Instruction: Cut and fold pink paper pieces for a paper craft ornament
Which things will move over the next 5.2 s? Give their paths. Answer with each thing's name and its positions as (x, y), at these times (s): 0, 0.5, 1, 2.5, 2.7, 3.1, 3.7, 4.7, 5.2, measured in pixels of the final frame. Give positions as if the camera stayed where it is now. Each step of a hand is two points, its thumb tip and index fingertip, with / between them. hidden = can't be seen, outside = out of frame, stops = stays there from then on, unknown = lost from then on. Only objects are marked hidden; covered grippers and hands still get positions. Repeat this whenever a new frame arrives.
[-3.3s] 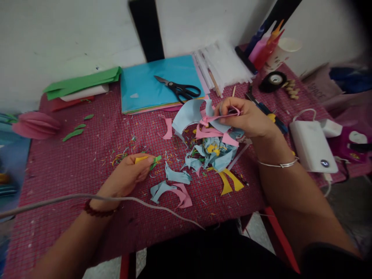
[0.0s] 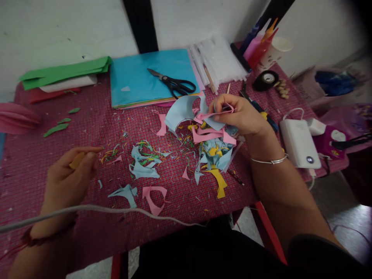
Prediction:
bunch of blue and pink paper scraps: (200, 122) (183, 149) (170, 153) (168, 156) (167, 158) (164, 159) (168, 161) (144, 150) (135, 149)
stack of yellow and pink paper petals: (77, 160) (53, 152) (95, 89) (145, 85) stops
left hand: (96, 154)/(101, 151) (72, 149)/(71, 135) (96, 83)/(107, 85) (79, 93)/(81, 95) (78, 97)/(83, 102) (92, 117)/(95, 113) (122, 153)/(126, 123) (157, 176)/(153, 144) (144, 163)/(145, 145)
right hand: (213, 119)/(220, 114) (191, 156)/(187, 157) (181, 173)/(170, 177) (172, 177)/(167, 182) (173, 178)/(168, 182) (164, 204)/(137, 192) (244, 157)/(235, 135) (150, 174)/(146, 162) (185, 173)/(170, 160)

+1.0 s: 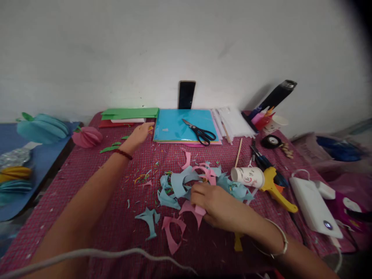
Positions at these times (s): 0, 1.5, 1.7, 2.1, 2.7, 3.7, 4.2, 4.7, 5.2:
bunch of blue and pink paper scraps: (191, 186) (188, 189) (187, 191) (187, 191) (191, 194) (173, 179) (164, 176) (156, 176) (147, 177)
stack of yellow and pink paper petals: (151, 128) (181, 130) stops
left hand: (152, 125)/(156, 125) (134, 126)/(132, 127) (134, 129)/(133, 132) (137, 143)/(139, 141) (159, 178)/(165, 155) (179, 207)/(185, 177) (169, 190)/(174, 175) unknown
right hand: (206, 208)/(196, 210) (196, 211)/(192, 214) (197, 211)/(192, 215) (192, 235)/(172, 216) (262, 205)/(253, 183) (176, 203)/(174, 191) (209, 208)/(196, 194) (242, 193)/(232, 189) (224, 182)/(220, 183)

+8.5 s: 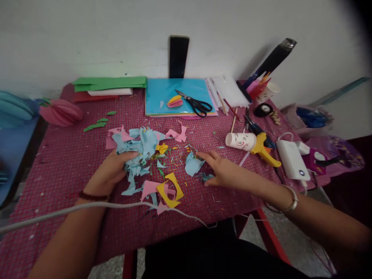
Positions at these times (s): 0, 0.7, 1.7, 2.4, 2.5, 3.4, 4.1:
bunch of blue and pink paper scraps: (137, 149) (137, 153) (149, 152) (164, 149) (167, 148) (140, 161) (145, 165)
left hand: (142, 155)/(141, 150) (143, 157)/(142, 151) (152, 155)/(146, 143) unknown
right hand: (206, 181)/(196, 153) (174, 198)/(166, 166) (160, 154)/(159, 156) (165, 157)/(168, 151) (165, 158)/(168, 150) (171, 126)/(167, 123) (146, 150)/(148, 159)

